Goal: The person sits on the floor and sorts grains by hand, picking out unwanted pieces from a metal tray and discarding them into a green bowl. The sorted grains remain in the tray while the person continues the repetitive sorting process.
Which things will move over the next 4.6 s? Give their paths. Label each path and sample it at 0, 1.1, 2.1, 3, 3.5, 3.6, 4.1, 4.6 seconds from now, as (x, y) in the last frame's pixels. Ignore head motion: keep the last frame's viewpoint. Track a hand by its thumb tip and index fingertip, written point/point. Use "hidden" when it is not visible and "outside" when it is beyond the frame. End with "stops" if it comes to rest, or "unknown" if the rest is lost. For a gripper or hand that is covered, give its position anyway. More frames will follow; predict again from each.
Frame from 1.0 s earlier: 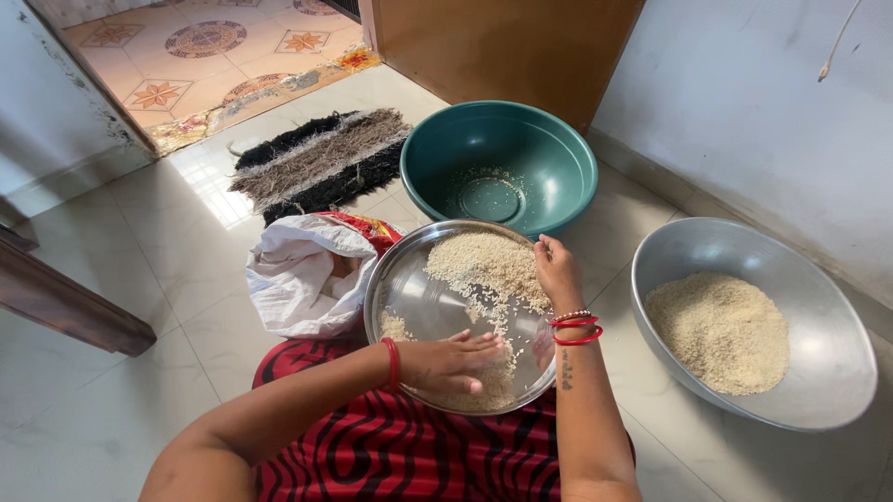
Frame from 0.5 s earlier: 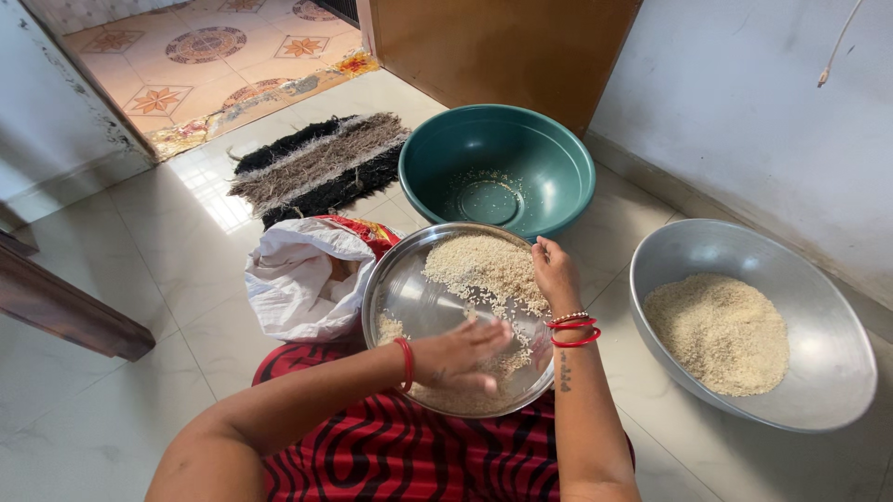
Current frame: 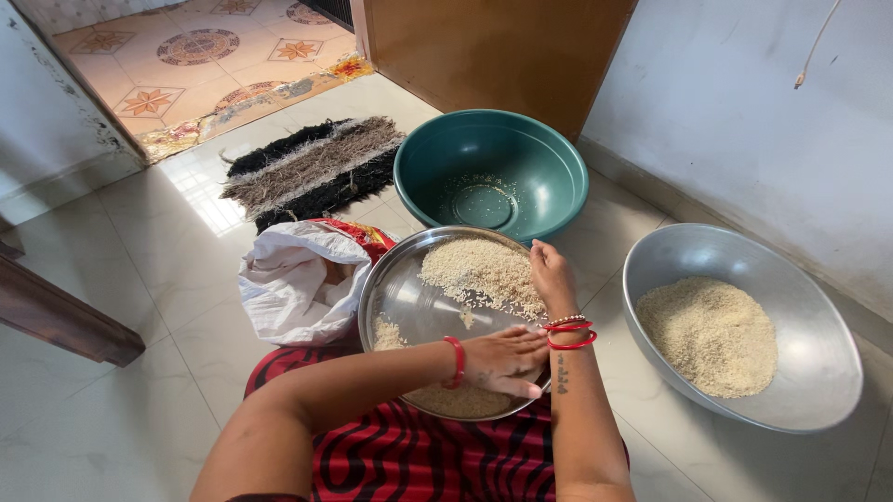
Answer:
left hand: (538, 392)/(550, 342) (514, 322)/(524, 319) (458, 316)/(459, 318) (442, 343)/(440, 339) (443, 342)/(442, 335) (435, 339)/(437, 332) (438, 336)/(436, 332) (465, 265)/(462, 278)

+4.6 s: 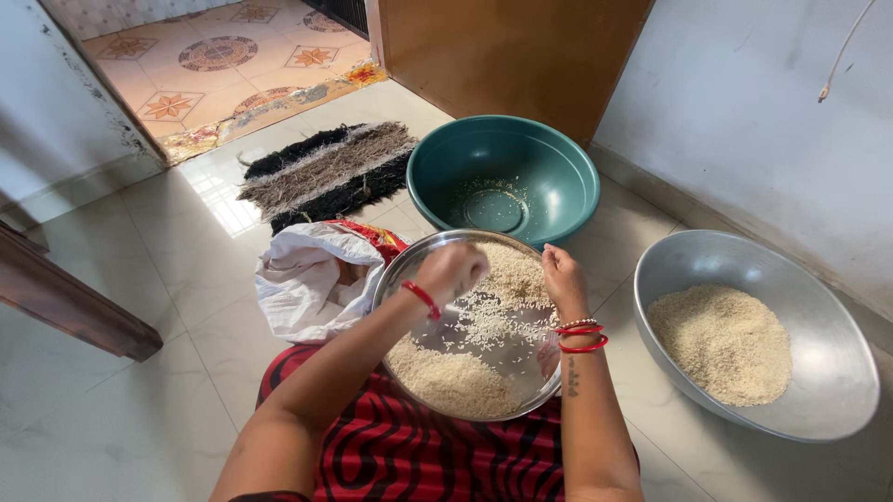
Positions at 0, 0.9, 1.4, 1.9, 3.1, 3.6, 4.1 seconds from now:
left hand: (476, 267)/(473, 279) (467, 312)/(468, 309) (473, 312)/(470, 306) (514, 272)/(517, 280) (507, 226)/(502, 213) (514, 338)/(514, 341) (519, 345)/(520, 339)

